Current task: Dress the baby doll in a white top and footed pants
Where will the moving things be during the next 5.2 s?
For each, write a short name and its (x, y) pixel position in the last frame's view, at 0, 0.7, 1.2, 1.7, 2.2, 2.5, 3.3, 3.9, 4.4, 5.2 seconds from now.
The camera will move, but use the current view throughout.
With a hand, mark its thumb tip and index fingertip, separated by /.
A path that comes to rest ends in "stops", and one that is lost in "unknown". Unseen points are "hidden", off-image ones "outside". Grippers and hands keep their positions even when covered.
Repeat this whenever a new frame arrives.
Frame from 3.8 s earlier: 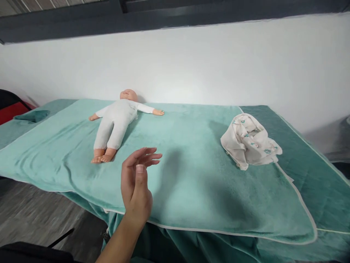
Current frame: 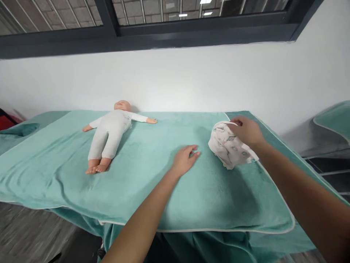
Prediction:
white long-sleeved baby top: (221, 144) (196, 153) (186, 152) (188, 148) (175, 142) (166, 140) (151, 150) (156, 142) (171, 139) (179, 162)
patterned footed baby pants: (236, 148) (201, 135) (203, 140) (270, 143) (250, 162) (263, 163) (256, 170) (261, 172) stops
left hand: (200, 153)/(200, 146) (189, 139)/(192, 139) (168, 134)/(177, 132) (165, 135)/(173, 132) (166, 121)/(168, 120) (165, 109)/(168, 111) (138, 115)/(139, 125) (138, 127)/(145, 115) (124, 124)/(130, 118) (167, 143)/(167, 138)
right hand: (228, 126)/(230, 124) (195, 146)/(198, 133) (205, 146)/(203, 142) (272, 135)/(263, 126) (245, 152)/(249, 138) (225, 143)/(231, 130) (227, 152)/(235, 142) (194, 109)/(188, 105) (227, 116)/(214, 114) (183, 143)/(191, 138)

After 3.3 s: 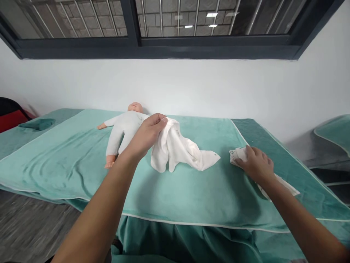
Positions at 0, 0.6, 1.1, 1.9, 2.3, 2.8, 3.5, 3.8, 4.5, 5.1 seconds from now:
white long-sleeved baby top: (176, 148) (183, 141) (193, 140) (188, 163) (188, 150) (188, 143) stops
left hand: (168, 117)/(167, 125) (168, 127)/(174, 117) (153, 124)/(159, 119) (178, 145)/(177, 140) (179, 135)/(176, 128) (182, 130)/(176, 126) (179, 138)/(180, 135) (160, 136)/(160, 134) (161, 137)/(163, 135) (179, 148)/(171, 156)
right hand: (235, 155)/(242, 147) (216, 115)/(210, 111) (241, 122)/(229, 120) (193, 146)/(200, 141) (193, 137)/(199, 129) (193, 132)/(198, 128) (189, 146)/(190, 141) (222, 137)/(223, 133) (230, 135)/(231, 130) (195, 152)/(197, 158)

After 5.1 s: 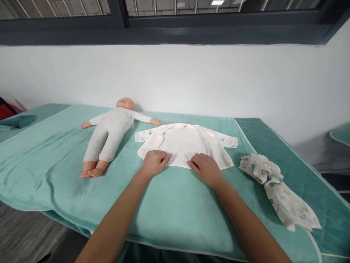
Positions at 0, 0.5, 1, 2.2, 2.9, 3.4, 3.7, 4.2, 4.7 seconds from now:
baby doll: (114, 125) (114, 125) (114, 125) (126, 121) (186, 143) (190, 146) (187, 147) stops
white long-sleeved baby top: (184, 146) (184, 148) (184, 148) (184, 148) (184, 148) (156, 152) (167, 155) (166, 155) (164, 152)
left hand: (171, 154)/(161, 163) (170, 153)/(161, 163) (161, 144)/(160, 154) (114, 117)/(120, 117) (179, 139)/(178, 135) (170, 139)/(174, 139) (166, 137)/(171, 136) (159, 135)/(159, 131) (148, 126)/(149, 131)
right hand: (189, 160)/(192, 166) (193, 156)/(200, 166) (186, 161)/(184, 151) unknown

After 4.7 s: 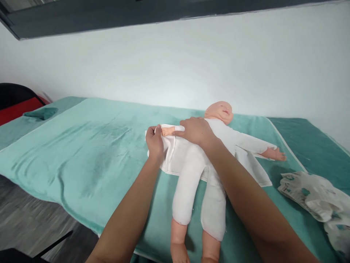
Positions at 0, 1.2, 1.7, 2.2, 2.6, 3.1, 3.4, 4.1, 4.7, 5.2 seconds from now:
baby doll: (203, 153) (207, 158) (209, 150) (200, 146) (200, 147) (198, 149) stops
white long-sleeved baby top: (176, 155) (179, 148) (180, 144) (177, 143) (186, 146) (184, 144) (182, 142) (181, 143) (179, 143) (183, 140)
left hand: (159, 125)/(160, 131) (177, 131)/(178, 131) (187, 122)/(192, 124) (190, 118)/(187, 127) (192, 126)/(196, 127) (162, 145)/(163, 137) (147, 140)/(149, 132) (143, 138)/(147, 131) stops
right hand: (172, 131)/(184, 133) (191, 125)/(190, 121) (232, 134)/(236, 133) (219, 133)/(219, 124) (217, 134)/(218, 127) (221, 135)/(219, 132) (214, 127)/(208, 122) (196, 121)/(187, 112) (187, 114)/(184, 116) (203, 114)/(196, 111)

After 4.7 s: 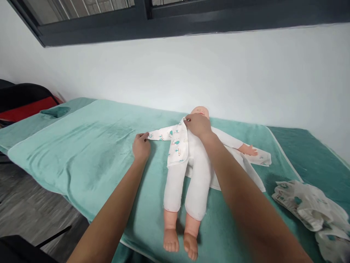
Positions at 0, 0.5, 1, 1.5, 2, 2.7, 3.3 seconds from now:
white long-sleeved baby top: (179, 145) (183, 143) (180, 142) (184, 145) (185, 145) (190, 147) (223, 163)
left hand: (145, 138)/(149, 133) (145, 139)/(149, 133) (147, 140)/(151, 133) (145, 138)/(149, 133) (144, 143)/(149, 134) (183, 157)/(187, 142) (219, 143)/(222, 135)
right hand: (187, 119)/(185, 121) (202, 120)/(197, 117) (185, 149)/(177, 153) (194, 162)/(193, 164) (212, 145)/(210, 149) (258, 147)/(263, 143) (257, 141)/(254, 138)

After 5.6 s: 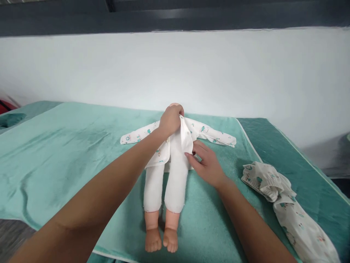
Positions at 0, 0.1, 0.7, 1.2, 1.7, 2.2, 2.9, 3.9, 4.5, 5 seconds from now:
white long-sleeved baby top: (180, 142) (180, 143) (176, 143) (174, 143) (172, 143) (170, 143) (170, 143) (169, 141) (170, 141) (173, 141)
right hand: (188, 153)/(190, 159) (186, 156)/(187, 162) (179, 162)/(170, 164) (181, 160)/(178, 164) (191, 145)/(195, 157) (194, 145)/(196, 153) (191, 146)/(192, 152) (169, 163)/(163, 157) (174, 163)/(169, 165) (174, 163)/(168, 165)

